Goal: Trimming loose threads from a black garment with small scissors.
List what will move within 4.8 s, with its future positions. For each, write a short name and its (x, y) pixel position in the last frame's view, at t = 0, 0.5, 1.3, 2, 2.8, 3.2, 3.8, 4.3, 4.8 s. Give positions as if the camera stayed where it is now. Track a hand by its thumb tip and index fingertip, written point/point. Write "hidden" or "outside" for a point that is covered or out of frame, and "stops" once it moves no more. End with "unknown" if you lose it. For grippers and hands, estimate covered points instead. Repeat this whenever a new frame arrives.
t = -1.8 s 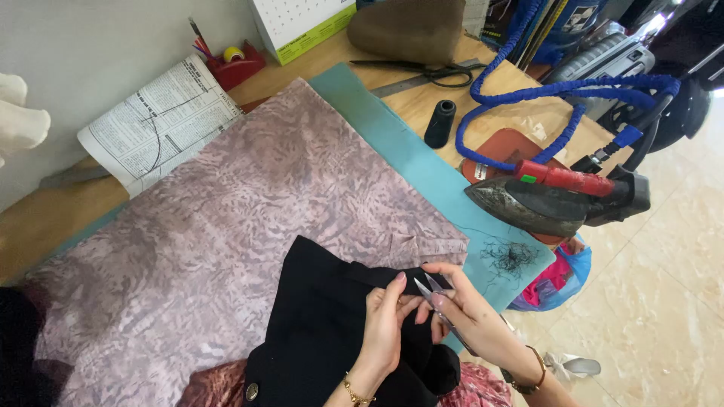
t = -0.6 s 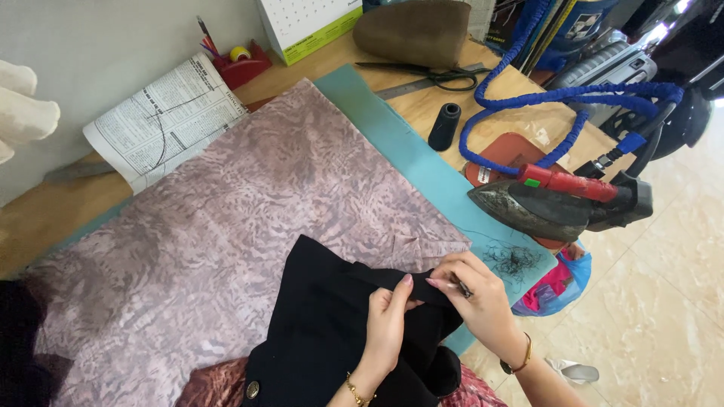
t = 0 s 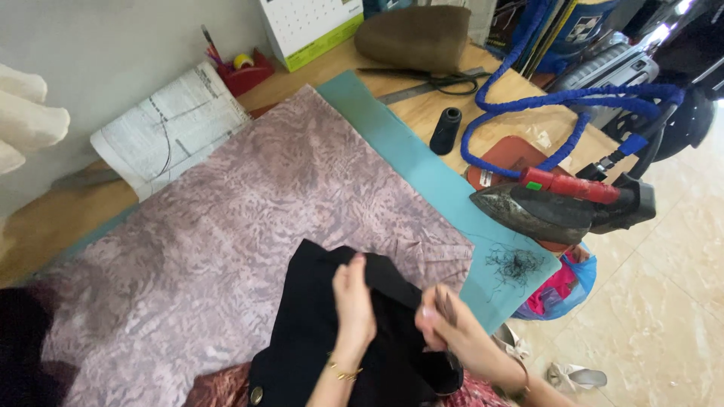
small metal thread snips: (445, 310) (518, 248) (479, 275) (440, 302) (439, 300) (465, 295) (498, 261) (519, 239) (471, 267)
left hand: (357, 257)/(357, 279) (397, 287)/(384, 288) (418, 279)/(414, 289) (410, 271)/(410, 280) (413, 270)/(411, 279) (410, 270)/(408, 281) (423, 279)/(419, 292) (412, 309)/(406, 289) (399, 290)/(415, 268)
right hand: (425, 311)/(428, 313) (508, 253)/(507, 242) (501, 252)/(500, 240) (435, 307)/(439, 298) (432, 309)/(435, 298) (444, 290)/(439, 271) (424, 311)/(427, 308) (508, 245)/(507, 239) (459, 262)/(443, 252)

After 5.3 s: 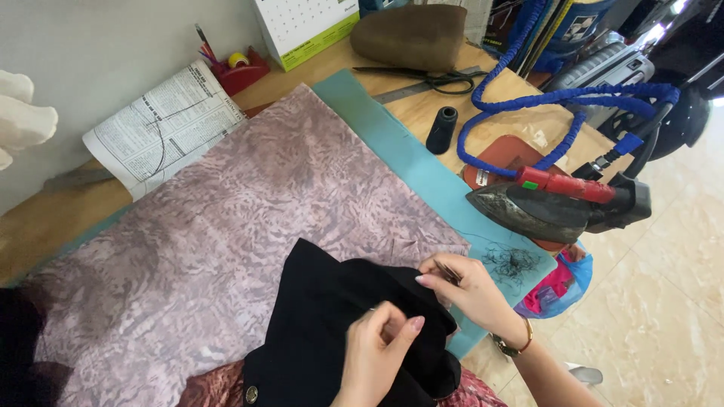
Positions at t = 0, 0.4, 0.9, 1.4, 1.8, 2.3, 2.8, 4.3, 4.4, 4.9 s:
small metal thread snips: (447, 274) (462, 296) (455, 277) (452, 288) (450, 298) (447, 310) (439, 305) hidden hidden (455, 278)
left hand: (419, 322)/(400, 333) (402, 275)/(412, 288) (403, 283)/(417, 291) (391, 275)/(410, 285) (401, 263)/(400, 289) (398, 273)/(406, 284) (400, 274)/(412, 290) (406, 277)/(404, 295) (406, 277)/(406, 295) (398, 275)/(404, 289)
right hand: (420, 284)/(422, 282) (445, 285)/(433, 269) (441, 277)/(439, 261) (420, 288)/(419, 279) (421, 294)/(423, 286) (439, 291)/(431, 271) (430, 293)/(425, 271) (431, 284)/(431, 273) (430, 282)/(433, 272) (426, 282)/(427, 264)

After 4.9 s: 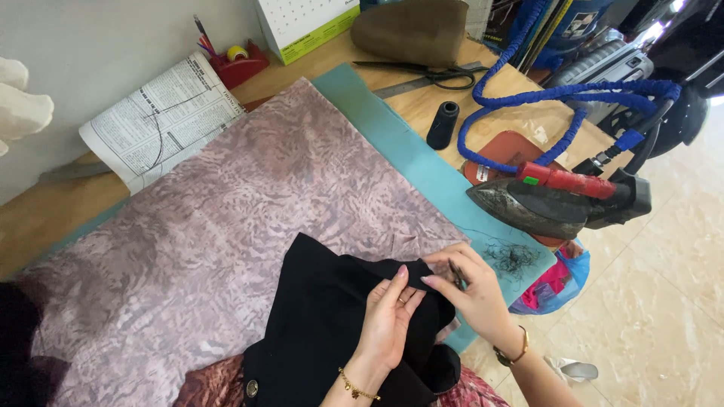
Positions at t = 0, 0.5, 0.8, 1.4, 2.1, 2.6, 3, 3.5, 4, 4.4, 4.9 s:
small metal thread snips: (457, 275) (450, 289) (446, 296) (488, 265) (524, 239) (486, 276) (447, 314) (468, 319) (489, 287) (502, 266) (517, 242)
left hand: (400, 271)/(405, 285) (408, 271)/(414, 277) (403, 269)/(403, 286) (390, 273)/(362, 254) (414, 285)/(408, 279) (416, 274)/(414, 265) (418, 272)/(416, 262) (417, 273)/(415, 262) (412, 269)/(413, 263) (417, 278)/(421, 271) (414, 307)/(402, 270)
right hand: (428, 279)/(429, 261) (426, 281)/(426, 276) (430, 280)/(432, 279) (485, 258)/(485, 256) (510, 248)/(514, 243) (469, 286)/(466, 271) (434, 312)/(431, 315) (454, 288)/(447, 287) (429, 297)/(429, 287) (429, 300)/(431, 294) (507, 243)/(509, 239)

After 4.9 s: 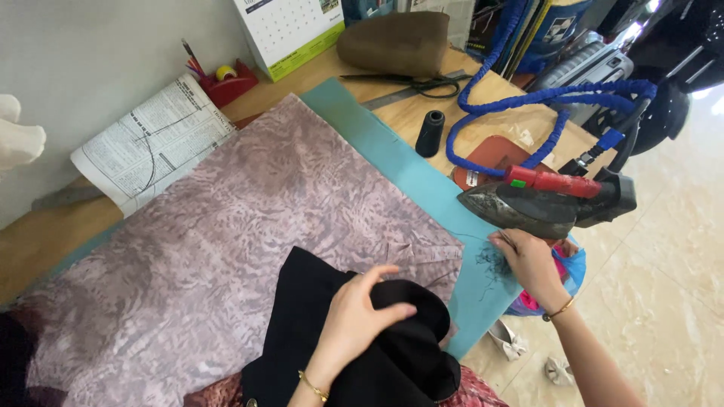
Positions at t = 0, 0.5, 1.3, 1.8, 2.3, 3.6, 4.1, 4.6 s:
black garment: (337, 338) (336, 337) (333, 324) (334, 331) stops
small metal thread snips: (506, 241) hidden hidden (451, 282) (425, 297) (457, 284) (452, 277) (478, 262)
left hand: (407, 309)/(393, 274) (390, 296)/(391, 297) (388, 330)/(377, 313) (377, 275)/(397, 276) (379, 279)/(401, 273) (376, 283)/(396, 277) (381, 286)/(398, 277) (394, 288)/(402, 287)
right hand: (496, 242)/(498, 238) (443, 313)/(436, 266) (435, 294)/(433, 272) (444, 292)/(434, 270) (417, 296)/(407, 262) (432, 279)/(432, 273) (431, 269)/(435, 268) (416, 290)/(419, 290)

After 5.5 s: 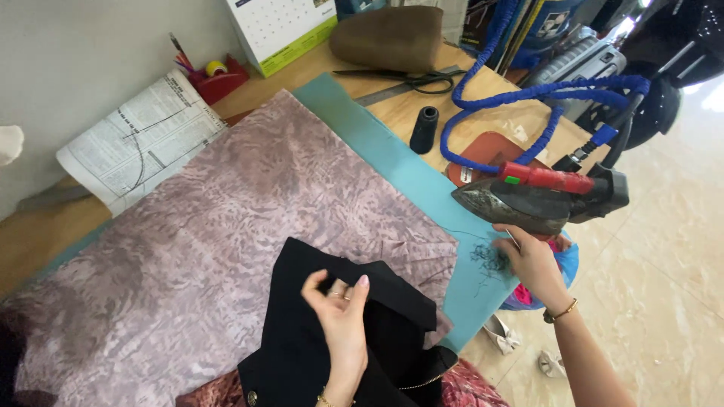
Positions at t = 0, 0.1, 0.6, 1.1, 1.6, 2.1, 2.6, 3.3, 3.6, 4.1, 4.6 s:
small metal thread snips: (511, 239) (515, 235) (439, 280) (441, 272) (434, 297) (422, 294) (437, 293) (421, 292) (441, 290) hidden hidden
left hand: (363, 281)/(333, 269) (363, 282)/(331, 266) (394, 278)/(390, 271) (415, 253)/(418, 229) (392, 259)/(391, 279) (390, 258)/(396, 278) (389, 258)/(388, 280) (392, 258)/(388, 281) (392, 258)/(389, 281) (394, 258)/(393, 280) (389, 252)/(394, 273)
right hand: (499, 243)/(496, 229) (504, 243)/(501, 228) (429, 287)/(425, 267) (430, 275)/(429, 263) (428, 290)/(413, 272) (418, 296)/(408, 268) (427, 284)/(419, 259) (415, 292)/(405, 269) (426, 282)/(419, 267) (420, 275)/(420, 272) (418, 291)/(418, 266)

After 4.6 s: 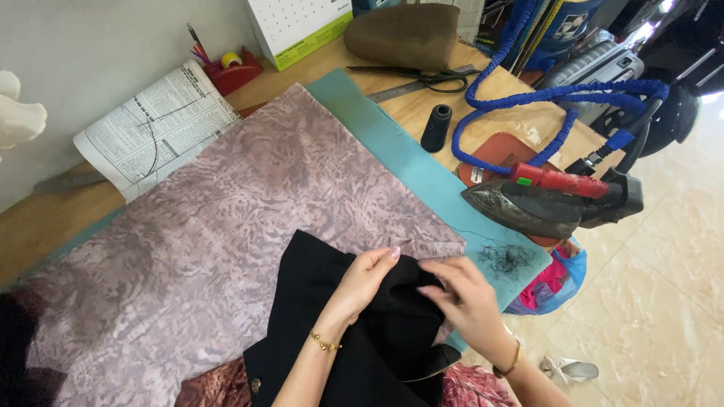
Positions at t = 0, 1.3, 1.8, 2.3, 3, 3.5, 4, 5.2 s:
small metal thread snips: hidden (469, 301) (526, 240) (453, 289) (479, 278) (463, 280) (445, 282) (440, 288)
left hand: (397, 250)/(401, 271) (430, 273)/(419, 284) (402, 281)/(405, 276) (439, 322)/(426, 309) (393, 274)/(407, 266) (397, 269)/(415, 276) (411, 282)/(412, 282) (394, 273)/(402, 293)
right hand: (425, 290)/(426, 265) (451, 283)/(450, 288) (511, 252)/(516, 240) (443, 290)/(440, 276) (455, 269)/(462, 257) (421, 284)/(415, 274) (422, 286)/(429, 254) (416, 283)/(420, 272)

